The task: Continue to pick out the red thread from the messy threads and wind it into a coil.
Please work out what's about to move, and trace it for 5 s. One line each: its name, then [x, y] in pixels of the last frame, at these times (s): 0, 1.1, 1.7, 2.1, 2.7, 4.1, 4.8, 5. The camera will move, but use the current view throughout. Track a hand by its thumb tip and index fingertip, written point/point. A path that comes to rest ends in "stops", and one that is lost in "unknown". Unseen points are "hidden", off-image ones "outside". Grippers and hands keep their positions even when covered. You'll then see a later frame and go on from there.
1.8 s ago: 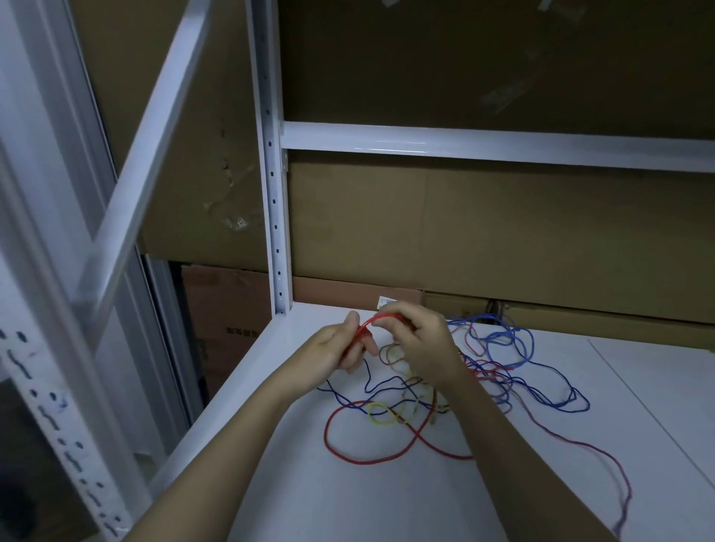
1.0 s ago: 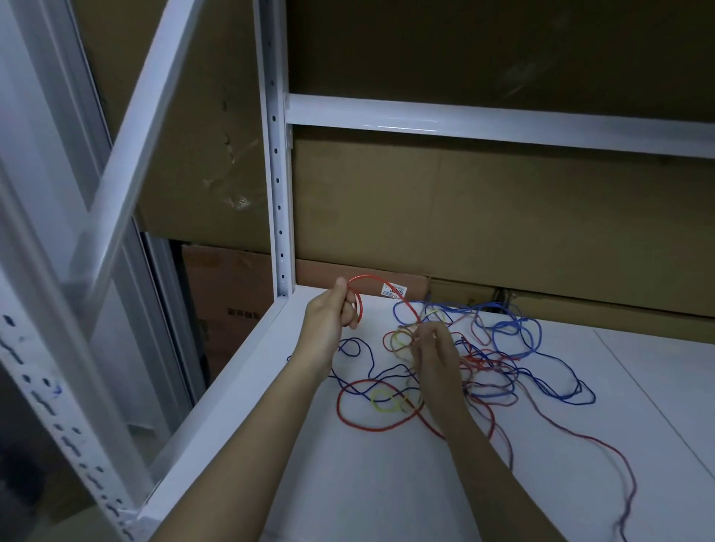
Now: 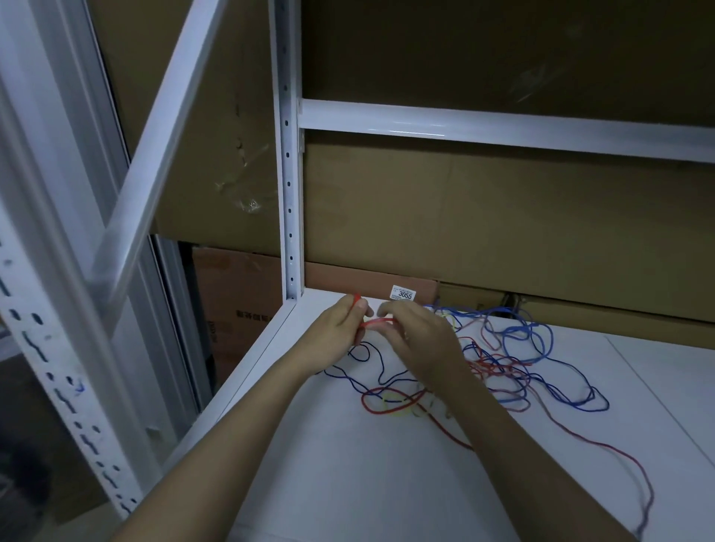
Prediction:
red thread: [374, 325] [364, 322] [393, 319] [341, 269] [355, 265] [357, 291] [398, 345] [391, 344]
left hand: [362, 296]/[370, 318] [366, 272]/[378, 284] [378, 313]/[363, 344] [325, 252]/[347, 276] [368, 270]/[359, 287] [377, 300]/[364, 311] [398, 343]/[367, 373] [392, 312]/[371, 351]
right hand: [369, 320]/[381, 318] [380, 343]/[373, 336] [401, 316]/[396, 315] [383, 276]/[374, 286] [398, 321]/[395, 338] [377, 360]/[373, 362] [417, 326]/[408, 309] [401, 338]/[389, 336]

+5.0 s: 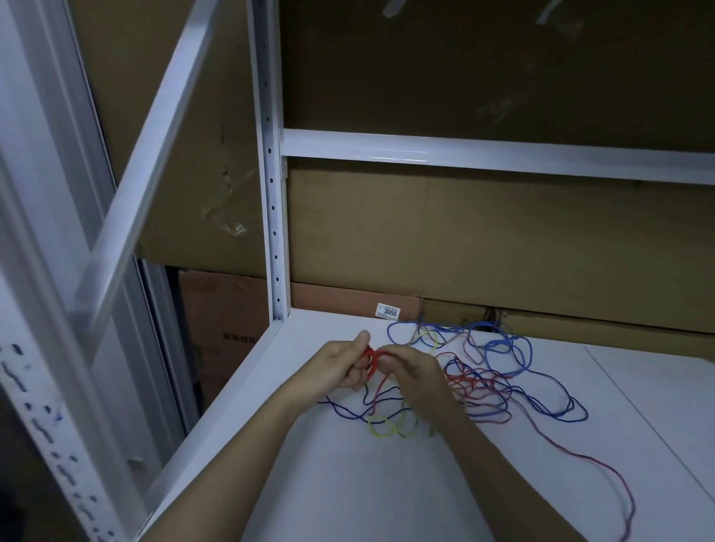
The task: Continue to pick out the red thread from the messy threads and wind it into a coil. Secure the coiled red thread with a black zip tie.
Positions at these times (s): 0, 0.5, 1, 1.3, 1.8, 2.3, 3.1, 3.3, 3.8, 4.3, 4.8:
red thread: [371, 362] [349, 342] [358, 344] [357, 347] [360, 329] [534, 381] outside outside outside outside outside
left hand: [370, 330]/[351, 369] [340, 317]/[328, 350] [343, 328]/[351, 352] [352, 345]/[361, 340] [359, 331]/[368, 330] [534, 379]/[542, 384] outside outside outside outside outside
right hand: [382, 356]/[369, 354] [362, 333]/[344, 357] [370, 328]/[362, 344] [363, 330]/[363, 332] [371, 314]/[358, 311] [555, 365]/[537, 361] outside outside outside outside outside

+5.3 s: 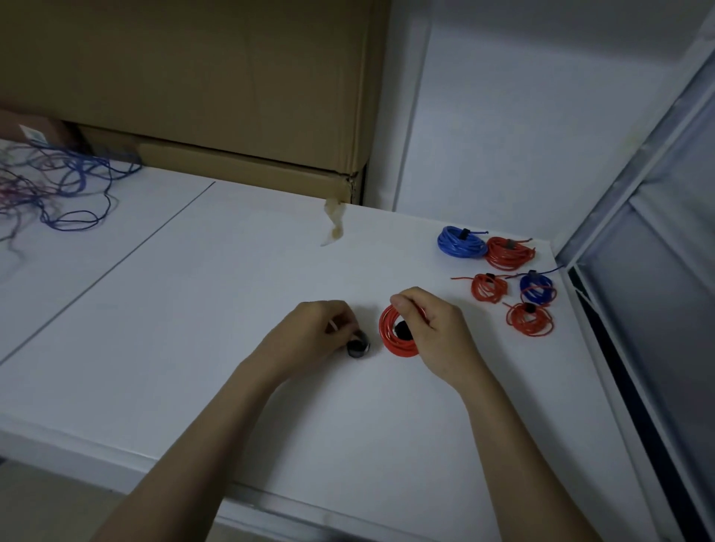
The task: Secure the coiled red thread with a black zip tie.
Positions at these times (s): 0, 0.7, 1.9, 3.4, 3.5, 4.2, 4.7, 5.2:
red thread: [400, 331] [406, 303] [417, 292] [393, 287] [392, 286] [397, 286] [403, 290] [403, 289]
black cable tie: [350, 334] [404, 263] hidden [403, 265] [402, 263] [394, 257] [410, 268] [409, 277]
left hand: [351, 324]/[353, 331] [404, 262]/[400, 271] [400, 274]/[413, 285] [386, 255]/[394, 275] [385, 250]/[386, 261] [395, 252]/[402, 253] [402, 259]/[414, 258] [402, 262]/[411, 257]
right hand: [395, 297]/[391, 314] [407, 270]/[392, 263] [421, 255]/[402, 263] [395, 268]/[402, 247] [393, 266]/[405, 255] [397, 266]/[396, 256] [402, 270]/[409, 259] [413, 268]/[411, 254]

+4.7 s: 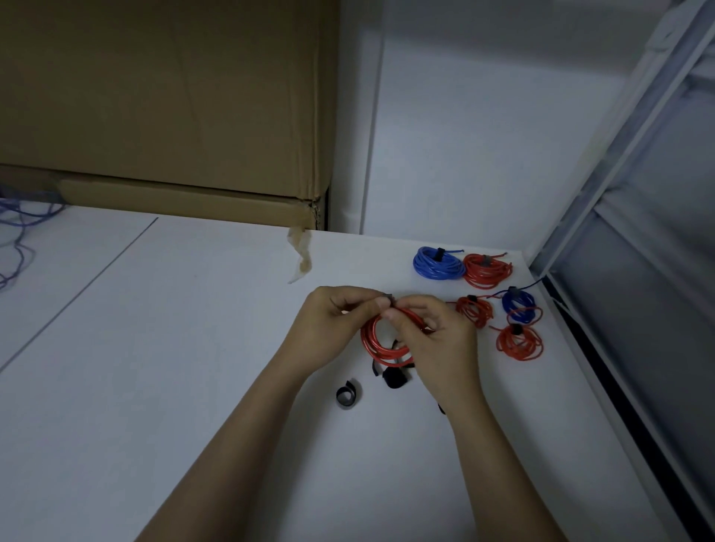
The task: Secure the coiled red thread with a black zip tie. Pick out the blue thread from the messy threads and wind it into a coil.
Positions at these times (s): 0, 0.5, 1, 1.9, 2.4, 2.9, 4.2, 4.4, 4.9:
red thread: [389, 336] [391, 339] [398, 338] [388, 326] [422, 302] [422, 301] hidden hidden hidden
black cable tie: [390, 301] [392, 313] [388, 310] [369, 306] [414, 292] [412, 294] hidden hidden hidden
left hand: [384, 300]/[397, 299] [387, 309]/[395, 301] [392, 321]/[395, 304] [378, 307]/[372, 312] [354, 299]/[356, 290] [336, 297]/[340, 293] outside outside outside
right hand: [385, 312]/[393, 301] [398, 310]/[395, 298] [399, 307]/[395, 297] [395, 306]/[388, 282] [427, 286]/[434, 295] [406, 300]/[428, 308] outside outside outside

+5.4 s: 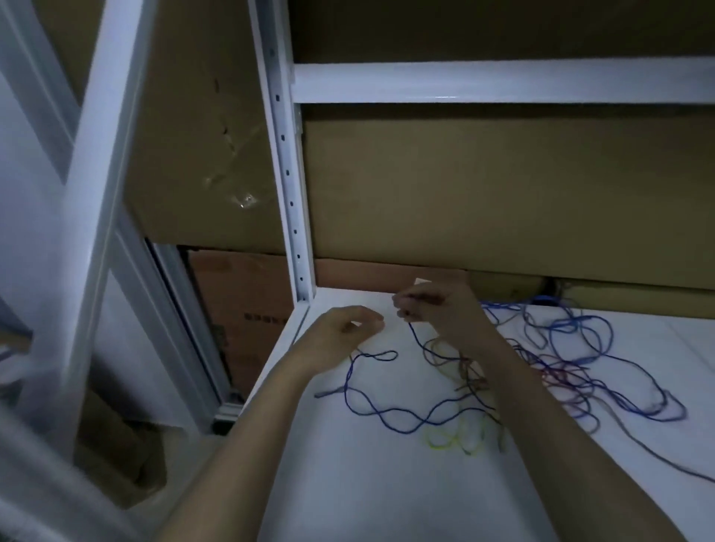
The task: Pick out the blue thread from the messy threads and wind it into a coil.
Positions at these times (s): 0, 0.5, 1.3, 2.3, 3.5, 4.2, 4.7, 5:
dark blue thread: [397, 391] [408, 404] [406, 392] [372, 389] [366, 368] [374, 372] [386, 411] [400, 395]
left hand: [382, 322]/[388, 323] [442, 296]/[432, 320] [403, 281]/[429, 277] [361, 306]/[382, 304] [356, 309]/[370, 298] [366, 328]/[396, 327] [387, 369]/[395, 392] [404, 363]/[417, 395]
right hand: [402, 301]/[395, 292] [449, 300]/[439, 293] [433, 352]/[423, 343] [372, 349]/[383, 373] [375, 380]/[373, 386] [382, 347]/[373, 370] [413, 377]/[410, 390] [420, 347]/[418, 357]

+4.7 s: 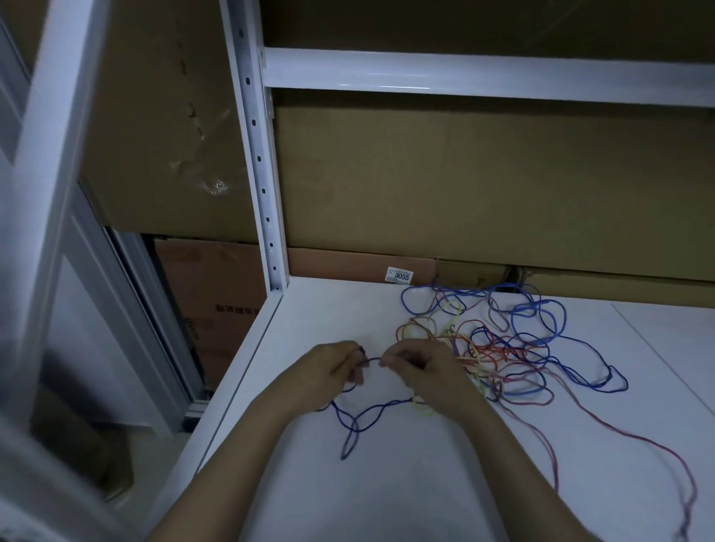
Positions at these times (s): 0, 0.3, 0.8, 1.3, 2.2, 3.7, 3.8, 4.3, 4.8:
dark blue thread: [357, 391] [370, 373] [368, 354] [380, 352] [358, 288] [373, 294] [382, 299] [396, 346] [377, 298]
yellow thread: [458, 363] [458, 363] [458, 363] [458, 363] [480, 363] [504, 354] stops
left hand: [358, 349]/[365, 371] [373, 340]/[385, 370] [368, 333]/[379, 321] [365, 336]/[370, 354] [315, 272]/[334, 285] [370, 273]/[386, 273] [383, 292]/[396, 289] [387, 326]/[387, 361] [376, 297]/[392, 290]
right hand: [383, 355]/[379, 367] [389, 326]/[387, 334] [372, 367]/[367, 377] [385, 336]/[395, 335] [504, 321]/[502, 326] [389, 366]/[388, 353] [390, 360]/[389, 353] [405, 323]/[410, 325] [388, 353]/[396, 338]

